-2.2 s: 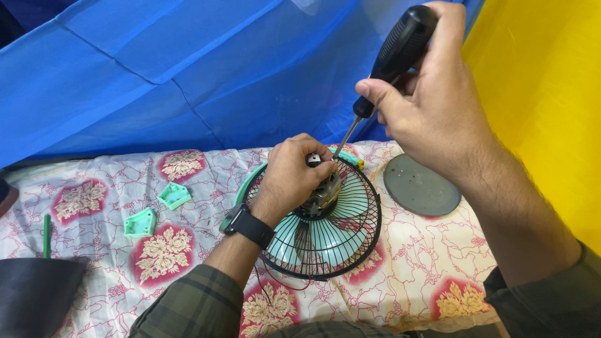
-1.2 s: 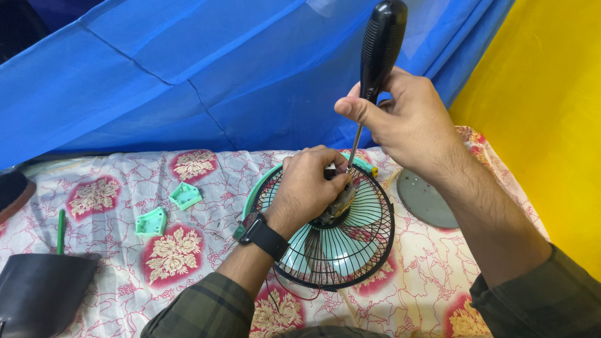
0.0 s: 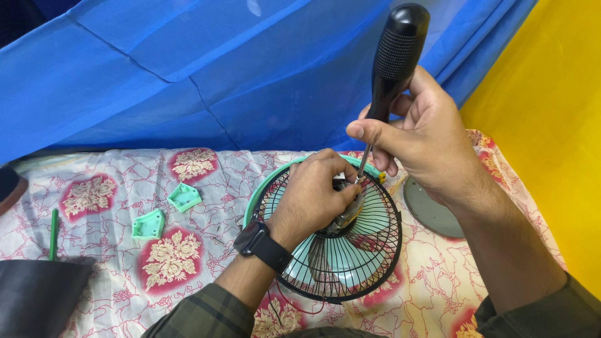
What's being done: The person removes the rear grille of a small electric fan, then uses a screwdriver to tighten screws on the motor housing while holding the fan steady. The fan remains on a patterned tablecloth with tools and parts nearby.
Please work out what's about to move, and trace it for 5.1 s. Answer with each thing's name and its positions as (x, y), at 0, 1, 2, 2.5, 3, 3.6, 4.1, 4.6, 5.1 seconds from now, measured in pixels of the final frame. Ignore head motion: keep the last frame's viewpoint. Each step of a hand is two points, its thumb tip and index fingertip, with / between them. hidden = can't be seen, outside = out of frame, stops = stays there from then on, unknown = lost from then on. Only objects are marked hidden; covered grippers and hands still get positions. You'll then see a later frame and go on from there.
black-handled screwdriver: (386, 84) (407, 84) (406, 85) (403, 84) (408, 86) (412, 84) (411, 84) (410, 87) (410, 92)
right hand: (358, 126)/(370, 91) (375, 119)/(381, 100) (393, 110)/(375, 100) (391, 113)/(374, 101) (390, 113)/(377, 99) (390, 111)/(375, 100) (368, 123)/(379, 102) (378, 120)/(391, 93) (372, 127)/(386, 96)

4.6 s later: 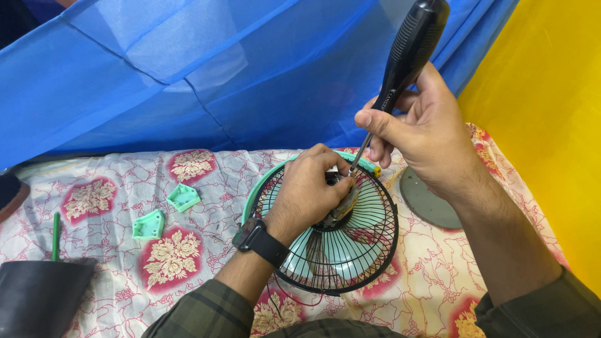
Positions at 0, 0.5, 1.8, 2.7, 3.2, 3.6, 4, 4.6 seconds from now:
black-handled screwdriver: (397, 77) (397, 82) (391, 79) (394, 80) (388, 77) (403, 75) (409, 82) (401, 82)
right hand: (367, 112)/(380, 84) (361, 119)/(375, 87) (369, 111)/(355, 102) (368, 110)/(374, 93) (377, 108)/(371, 96) (383, 108)/(368, 96) (363, 115)/(376, 98) (366, 112)/(378, 93)

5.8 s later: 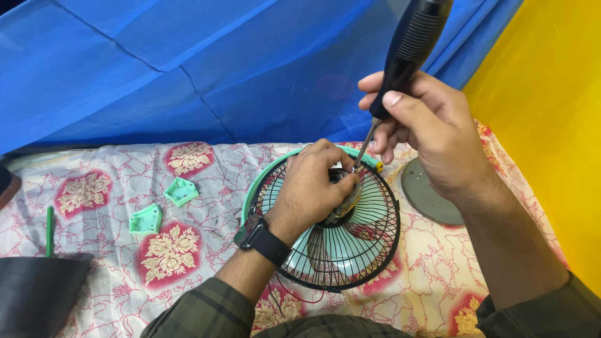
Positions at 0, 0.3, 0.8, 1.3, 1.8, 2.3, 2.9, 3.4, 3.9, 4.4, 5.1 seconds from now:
right hand: (386, 100)/(373, 86) (368, 111)/(381, 86) (362, 116)/(372, 87) (375, 103)/(377, 84) (384, 102)/(377, 90) (384, 106)/(375, 83) (388, 101)/(370, 93) (385, 98)/(373, 91) (384, 105)/(374, 91) (389, 107)/(374, 94) (374, 107)/(376, 88)

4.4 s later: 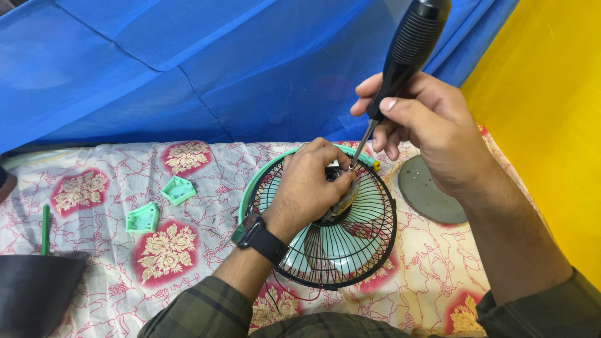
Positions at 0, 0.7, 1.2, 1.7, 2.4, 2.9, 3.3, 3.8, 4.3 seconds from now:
black-handled screwdriver: (397, 73) (394, 74) (392, 74) (389, 73) (409, 82) (399, 80) (405, 83) (413, 87) (461, 90)
left hand: (351, 176)/(343, 169) (351, 176)/(343, 169) (352, 176)/(344, 169) (352, 176)/(344, 169) (353, 175)/(344, 169) (351, 176)/(344, 170) (350, 178)/(343, 170) (350, 175)/(343, 169) (338, 169)/(333, 140)
right hand: (386, 105)/(371, 92) (371, 105)/(373, 87) (375, 106)/(372, 90) (378, 107)/(370, 91) (370, 110)/(375, 89) (362, 110)/(372, 96) (371, 118)/(379, 100) (369, 110)/(379, 105) (436, 68)/(434, 81)

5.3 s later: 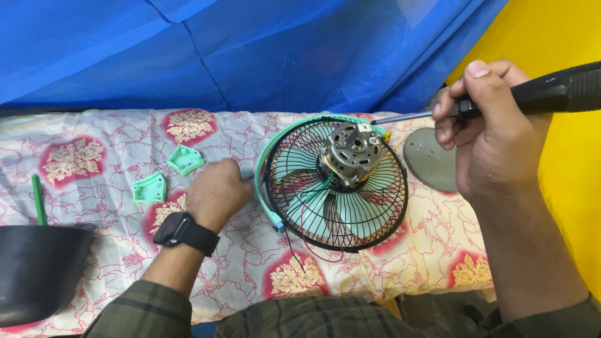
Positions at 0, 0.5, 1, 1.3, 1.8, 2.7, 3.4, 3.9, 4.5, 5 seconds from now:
black-handled screwdriver: (512, 100) (449, 110) (381, 148) (375, 146) (373, 150) (376, 151) (414, 141) (398, 144) (458, 48) (409, 42)
left hand: (245, 184)/(234, 182) (338, 142)/(331, 136) (333, 140)/(329, 134) (335, 141)/(331, 136) (339, 142)/(339, 131) (340, 142)/(337, 135) (340, 143)/(340, 137) (339, 149)/(337, 141) (341, 148)/(339, 140) (339, 150)/(344, 138)
right hand: (479, 72)/(468, 95) (387, 109)/(379, 100) (360, 145)/(357, 127) (357, 141)/(359, 128) (361, 143)/(358, 128) (359, 144)/(357, 122) (385, 141)/(383, 126) (375, 140)/(384, 131) (421, 66)/(422, 63) (382, 76)/(379, 60)

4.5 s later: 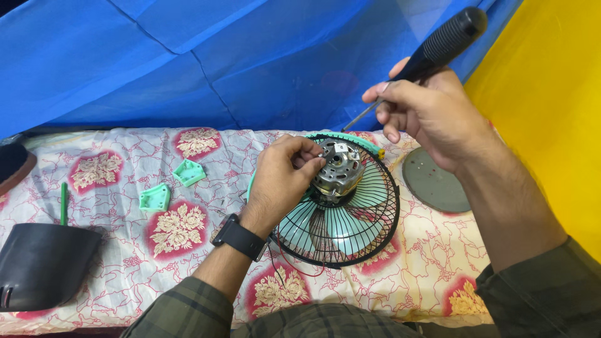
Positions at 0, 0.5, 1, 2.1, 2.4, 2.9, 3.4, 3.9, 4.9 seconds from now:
black-handled screwdriver: (418, 66) (364, 62) (354, 66) (328, 64) (324, 67) (338, 72) (349, 74) (343, 73) (378, 65)
right hand: (384, 83)/(387, 80) (340, 93)/(339, 79) (335, 97)/(336, 82) (313, 100)/(311, 96) (306, 110)/(314, 92) (318, 105)/(320, 102) (318, 108)/(332, 96) (316, 108)/(331, 92) (335, 82)/(352, 72)

